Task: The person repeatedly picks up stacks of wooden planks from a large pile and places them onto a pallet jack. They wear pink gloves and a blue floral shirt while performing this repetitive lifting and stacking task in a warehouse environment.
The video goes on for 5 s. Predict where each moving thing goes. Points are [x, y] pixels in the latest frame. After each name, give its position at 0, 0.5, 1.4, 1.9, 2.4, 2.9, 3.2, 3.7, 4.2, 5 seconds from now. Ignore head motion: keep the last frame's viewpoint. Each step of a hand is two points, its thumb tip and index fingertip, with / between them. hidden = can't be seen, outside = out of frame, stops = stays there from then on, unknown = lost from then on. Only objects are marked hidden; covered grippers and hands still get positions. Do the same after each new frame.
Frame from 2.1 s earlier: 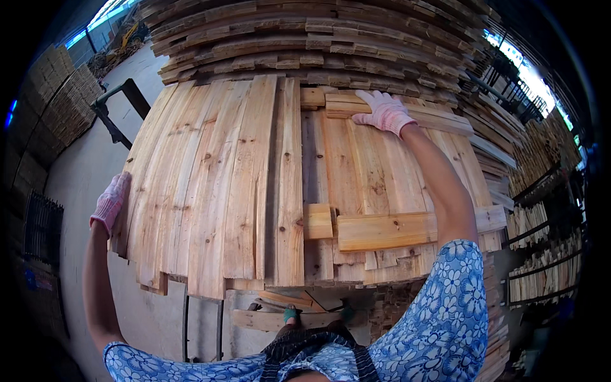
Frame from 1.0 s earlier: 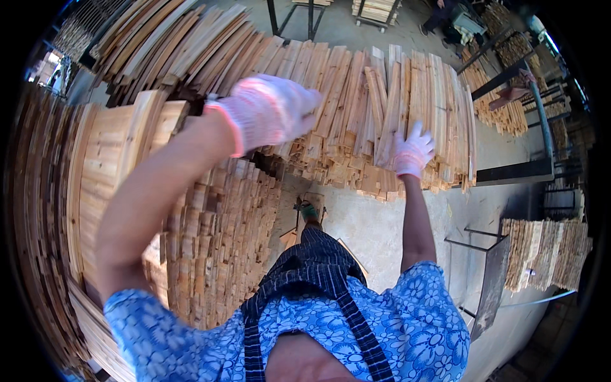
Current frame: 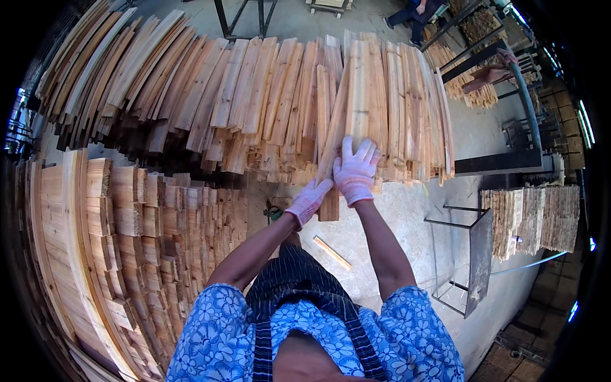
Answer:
bundle of wooden planks: [353, 100] [367, 107] [319, 152] [125, 100] [75, 279] [82, 298] [82, 298] [88, 317] [82, 277] [107, 349]
pair of narrow wooden planks: hidden hidden hidden hidden [63, 248] [65, 227] [48, 234] [61, 260] [61, 260] [74, 233]
left hand: [330, 179]/[322, 178] [350, 149]/[341, 150] [313, 186]/[304, 183] [189, 184]/[147, 160] [80, 338]/[73, 341] outside [134, 379]/[121, 377] outside outside/[118, 381] [70, 337]/[76, 343]
right hand: [340, 156]/[352, 135] [393, 165]/[389, 172] [332, 164]/[340, 161] [189, 105]/[201, 71] [57, 266]/[44, 228] [60, 262]/[39, 239] [44, 263]/[25, 242] [90, 337]/[69, 315] [62, 312]/[45, 288] [58, 264]/[41, 233]

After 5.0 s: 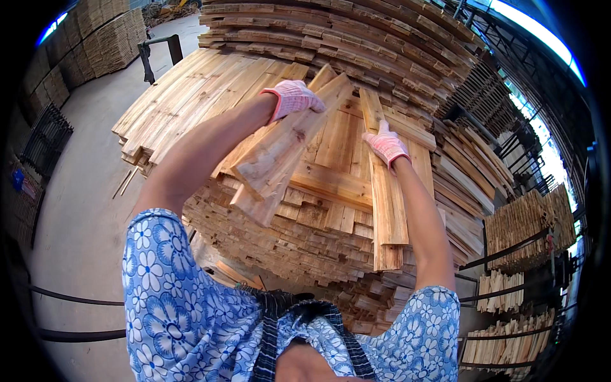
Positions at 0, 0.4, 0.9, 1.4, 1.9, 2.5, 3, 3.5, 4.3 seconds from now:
bundle of wooden planks: [286, 138] [180, 112] [205, 127] [147, 122] [176, 175] [168, 174] [170, 165] [185, 162] [180, 115]
pair of narrow wooden planks: [384, 172] [394, 171] [362, 164] [274, 72] [233, 89] [227, 58] [225, 56] [247, 58] [247, 58]
left hand: [323, 111]/[303, 98] [203, 100]/[199, 82] [226, 104]/[226, 87] [132, 87]/[139, 85] [151, 158]/[162, 158] [161, 155]/[172, 162] [167, 152]/[180, 164] [169, 145]/[179, 158] [183, 147]/[187, 130]
right hand: [366, 133]/[387, 121] [389, 145]/[388, 149] [347, 150]/[367, 128] [273, 90]/[270, 59] [245, 98]/[242, 77] [242, 67]/[237, 53] [242, 64]/[236, 50] [246, 112]/[243, 94] [230, 139]/[222, 109]

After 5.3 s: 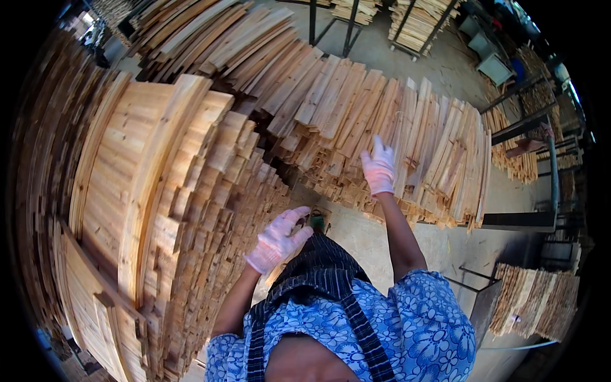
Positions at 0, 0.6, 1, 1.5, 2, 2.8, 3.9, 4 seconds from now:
bundle of wooden planks: [387, 129] [388, 125] [381, 145] [365, 178] [269, 79] [118, 176] [153, 131] [138, 155]
left hand: [308, 231]/[304, 209] [380, 159]/[359, 150] [361, 184]/[340, 174] [348, 206]/[333, 198] [286, 201]/[247, 161] [116, 214]/[91, 217] [80, 295]/[67, 294] [93, 313]/[84, 314]
right hand: [363, 155]/[378, 139] [380, 171]/[400, 170] [361, 201]/[377, 200] [366, 201]/[369, 196] [322, 130]/[306, 119] [131, 137]/[115, 104] [133, 109]/[135, 86] [119, 139]/[119, 115]

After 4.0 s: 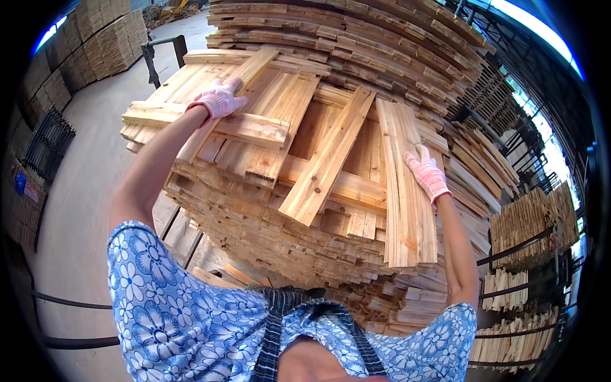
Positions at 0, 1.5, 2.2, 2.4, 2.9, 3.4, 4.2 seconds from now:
bundle of wooden planks: [401, 180] [356, 169] [354, 158] stops
bundle of wooden planks: [432, 311] [432, 311] [432, 311] [432, 311] [433, 299] [432, 306] [398, 318]
left hand: [251, 99]/[243, 83] [371, 152]/[373, 133] [459, 320]/[460, 314] [404, 300]/[399, 290] [399, 270]/[391, 265] [418, 289]/[411, 291] [368, 310]/[354, 314]
right hand: [409, 157]/[421, 149] [447, 166]/[456, 152] [386, 328]/[390, 332] [397, 324]/[398, 336] [406, 311]/[401, 336] [409, 324]/[399, 332] [369, 344]/[363, 337]

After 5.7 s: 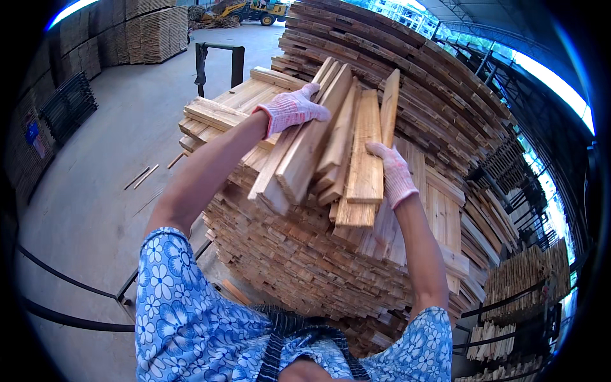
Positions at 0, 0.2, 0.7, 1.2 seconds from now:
bundle of wooden planks: [334, 138] [301, 127] [280, 132] [282, 132]
left hand: [327, 118]/[316, 89] [274, 118]/[276, 93] stops
right hand: [370, 143]/[368, 142] [355, 133]/[351, 137] [430, 215]/[432, 210] [427, 206]/[447, 201]

